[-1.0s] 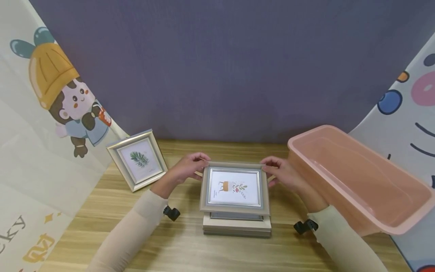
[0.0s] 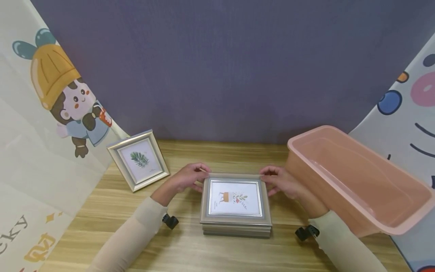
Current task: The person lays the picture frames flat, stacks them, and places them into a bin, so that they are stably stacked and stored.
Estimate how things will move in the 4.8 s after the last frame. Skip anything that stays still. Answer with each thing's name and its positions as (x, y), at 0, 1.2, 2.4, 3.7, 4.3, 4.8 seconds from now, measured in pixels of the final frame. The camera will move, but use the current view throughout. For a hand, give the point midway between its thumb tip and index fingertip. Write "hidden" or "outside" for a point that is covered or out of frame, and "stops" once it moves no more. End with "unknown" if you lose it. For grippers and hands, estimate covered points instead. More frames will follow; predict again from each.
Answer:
left hand: (211, 175) (212, 179) (183, 156) (107, 157) (117, 163) (121, 167)
right hand: (262, 178) (261, 182) (251, 158) (197, 127) (169, 136) (162, 144)

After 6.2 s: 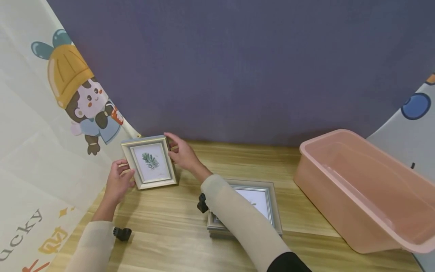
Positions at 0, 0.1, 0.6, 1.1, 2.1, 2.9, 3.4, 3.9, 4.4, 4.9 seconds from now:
gold picture frame with leaf print: (150, 162) (150, 162) (151, 158) (148, 152) (154, 144) (182, 142) (201, 144) (213, 150) (221, 153) (229, 160)
left hand: (130, 166) (130, 166) (130, 163) (124, 157) (128, 145) (158, 136) (180, 133) (201, 135) (213, 136) (226, 141)
right hand: (166, 143) (167, 143) (169, 139) (168, 133) (178, 130) (211, 136) (235, 146) (248, 158) (255, 164) (262, 155)

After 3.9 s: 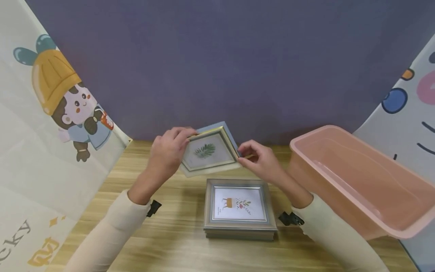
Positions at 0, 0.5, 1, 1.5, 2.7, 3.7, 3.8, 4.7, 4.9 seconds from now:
gold picture frame with leaf print: (206, 150) (213, 153) (222, 159) (228, 162) (237, 157) (235, 166) (235, 166) (234, 170) (234, 170)
left hand: (193, 136) (205, 137) (218, 141) (225, 144) (211, 142) (204, 145) stops
right hand: (240, 157) (247, 162) (254, 153) (256, 156) (271, 151) (272, 160) stops

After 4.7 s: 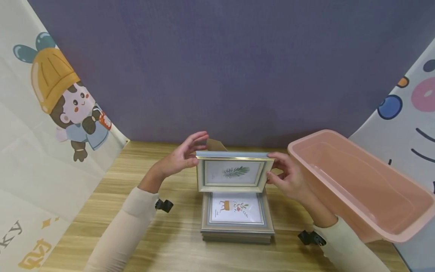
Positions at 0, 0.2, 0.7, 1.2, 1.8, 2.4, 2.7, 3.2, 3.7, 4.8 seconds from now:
gold picture frame with leaf print: (234, 172) (234, 173) (235, 172) (235, 172) (236, 172) (237, 179) (237, 187) (237, 195) (237, 198) (237, 200)
left hand: (204, 146) (205, 146) (204, 151) (205, 156) (206, 159) (208, 159) (209, 163) (210, 172) (211, 175) (212, 180)
right hand: (271, 166) (272, 166) (271, 167) (272, 166) (273, 166) (272, 165) (270, 167) (266, 173) (264, 179) (263, 182)

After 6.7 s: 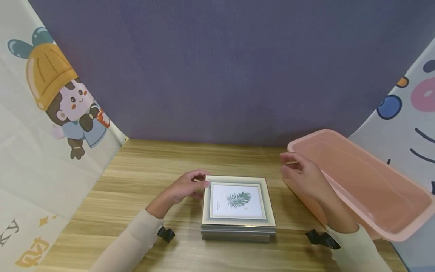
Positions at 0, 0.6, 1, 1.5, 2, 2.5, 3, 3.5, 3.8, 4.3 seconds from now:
pink plastic bin: (356, 186) (356, 186) (356, 186) (356, 185) (356, 185) (354, 184) (338, 178) (326, 173) (318, 168) (303, 162)
right hand: (283, 162) (308, 160) (316, 169) (322, 178) (322, 178) (321, 177) (312, 175) (304, 174) (299, 172) (291, 167)

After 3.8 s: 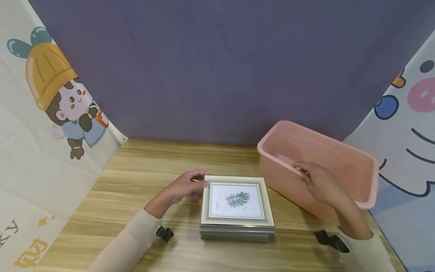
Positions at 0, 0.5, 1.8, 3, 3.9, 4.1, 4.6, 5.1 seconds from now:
pink plastic bin: (316, 168) (302, 161) (274, 153) stops
right hand: (298, 171) (289, 167) (268, 164) (277, 176) (268, 187) stops

